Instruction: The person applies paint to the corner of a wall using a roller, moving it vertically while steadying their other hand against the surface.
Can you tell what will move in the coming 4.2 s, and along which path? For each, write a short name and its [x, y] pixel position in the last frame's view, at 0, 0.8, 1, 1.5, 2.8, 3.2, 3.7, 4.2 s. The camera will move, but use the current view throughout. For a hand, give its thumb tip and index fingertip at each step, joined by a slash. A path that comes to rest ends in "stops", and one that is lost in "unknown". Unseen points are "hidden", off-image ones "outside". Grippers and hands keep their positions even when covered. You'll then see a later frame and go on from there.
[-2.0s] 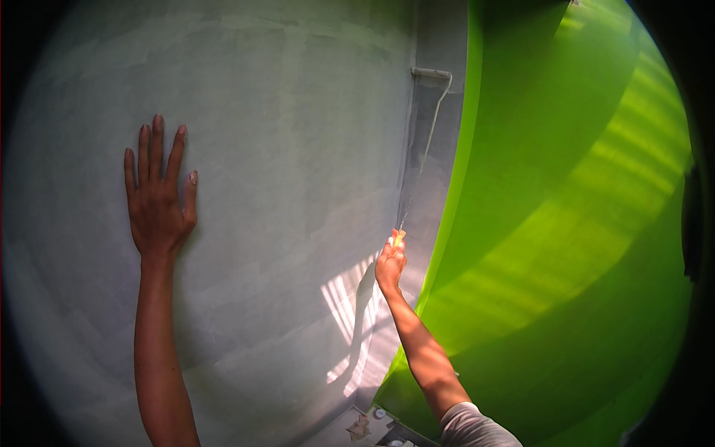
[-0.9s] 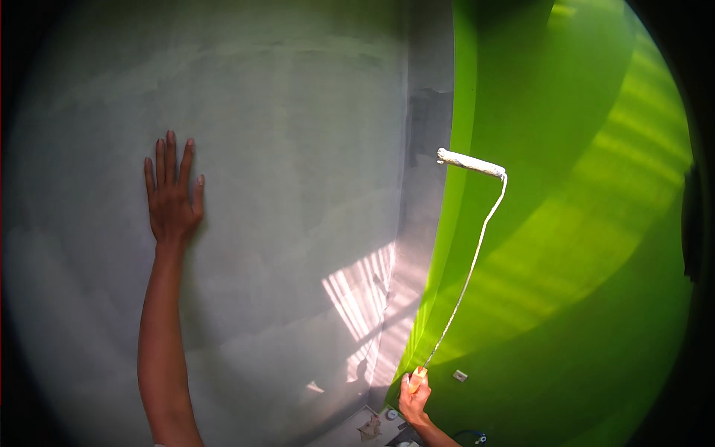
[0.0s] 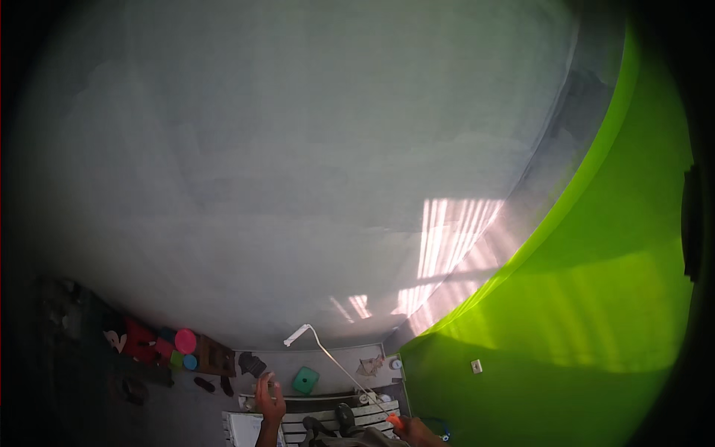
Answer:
long paint roller with orange handle: [344, 370] [295, 420] [283, 424] [270, 425] [277, 427] stops
left hand: [276, 384]/[272, 375] outside outside/[323, 445] outside/[329, 446] stops
right hand: [394, 426]/[397, 422] [335, 423]/[330, 417] [319, 425]/[316, 418] [299, 428]/[299, 422] [309, 430]/[303, 422] [308, 430]/[301, 422] [309, 434]/[303, 425] [309, 427]/[303, 420]

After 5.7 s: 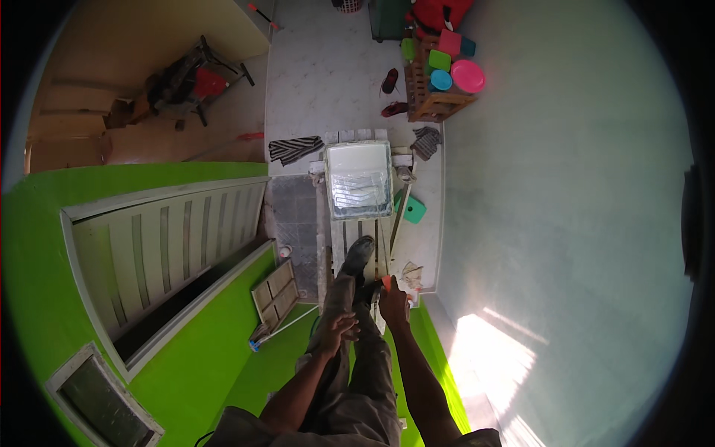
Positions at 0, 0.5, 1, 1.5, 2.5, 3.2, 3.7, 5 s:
long paint roller with orange handle: [381, 229] [384, 224] [385, 226] [392, 239] hidden outside outside hidden
left hand: [349, 321]/[352, 315] [348, 320]/[350, 313] [350, 321]/[354, 316] [345, 313]/[346, 307] [642, 371]/[634, 365] unknown
right hand: [381, 288]/[391, 277] [385, 283]/[395, 270] [384, 283]/[394, 273] [386, 298]/[394, 302] outside outside outside unknown

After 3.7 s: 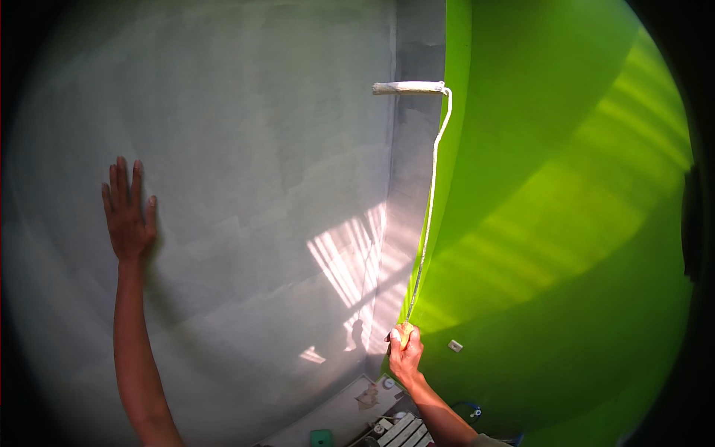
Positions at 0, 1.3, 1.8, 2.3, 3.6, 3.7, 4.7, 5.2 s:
long paint roller with orange handle: [430, 207] [421, 91] [424, 111] [423, 134] [418, 146] [420, 150] [416, 87] [418, 116]
right hand: [390, 335]/[397, 328] [386, 181]/[390, 180] [386, 197]/[391, 195] [382, 219]/[390, 215] [378, 230]/[384, 226] [378, 235]/[384, 231] [382, 171]/[387, 171] [378, 204]/[385, 200]

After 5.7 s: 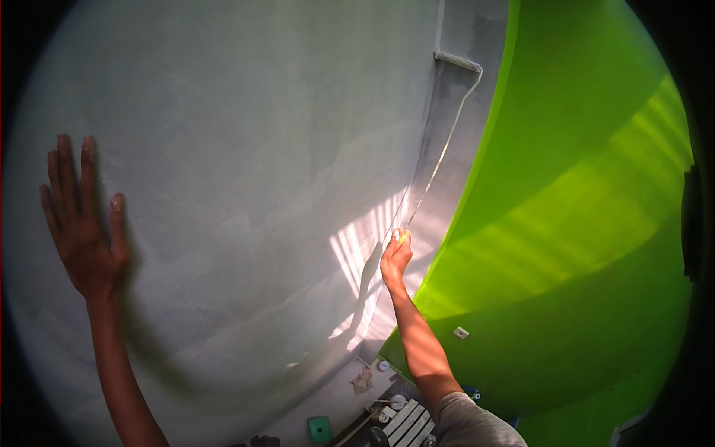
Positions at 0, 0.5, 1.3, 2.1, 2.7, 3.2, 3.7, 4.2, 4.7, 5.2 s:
long paint roller with orange handle: [446, 146] [441, 172] [447, 146] [453, 184] [471, 124] [480, 97] [473, 145] [483, 80] [479, 127] [484, 70]
right hand: [393, 233]/[395, 231] [389, 255]/[393, 253] [398, 236]/[400, 233] [397, 266]/[396, 266] [413, 219]/[414, 217] [429, 188]/[425, 193] [417, 244]/[421, 241] [433, 169]/[431, 169] [423, 229]/[421, 231] [427, 157]/[421, 161]

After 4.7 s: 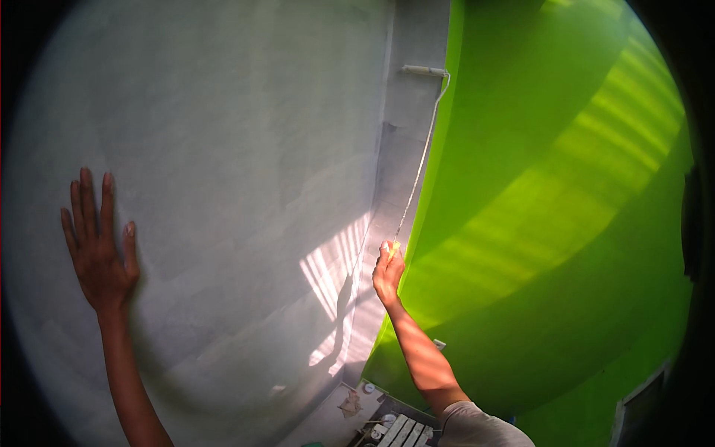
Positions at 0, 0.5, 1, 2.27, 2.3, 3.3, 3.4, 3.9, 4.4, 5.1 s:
long paint roller with orange handle: [426, 152] [425, 101] [435, 111] [424, 168] [425, 161] [400, 155] [400, 166] [398, 207] [397, 202] [390, 222]
right hand: [383, 248]/[382, 250] [378, 184]/[375, 188] [396, 199]/[392, 204] [387, 260]/[383, 269] [389, 254]/[384, 262] [358, 239]/[362, 236] [358, 251]/[362, 247] [360, 288]/[363, 285] [359, 282]/[362, 278] [348, 299]/[347, 301]

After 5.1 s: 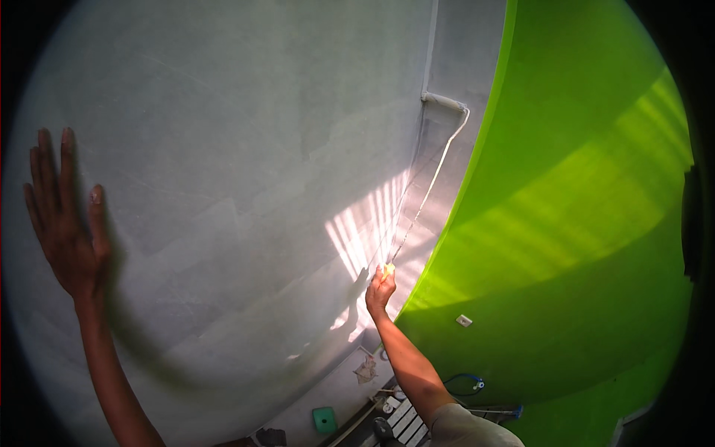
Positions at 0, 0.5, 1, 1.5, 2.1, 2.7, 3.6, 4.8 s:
long paint roller with orange handle: [432, 183] [448, 141] [443, 212] [449, 173] [459, 191] [454, 194] [453, 217] [477, 107]
right hand: [379, 267]/[377, 268] [397, 233]/[398, 232] [394, 289]/[396, 290] [392, 256]/[389, 257] [410, 275]/[407, 283] [397, 278]/[394, 284] [397, 301]/[395, 306] [420, 202]/[411, 210]

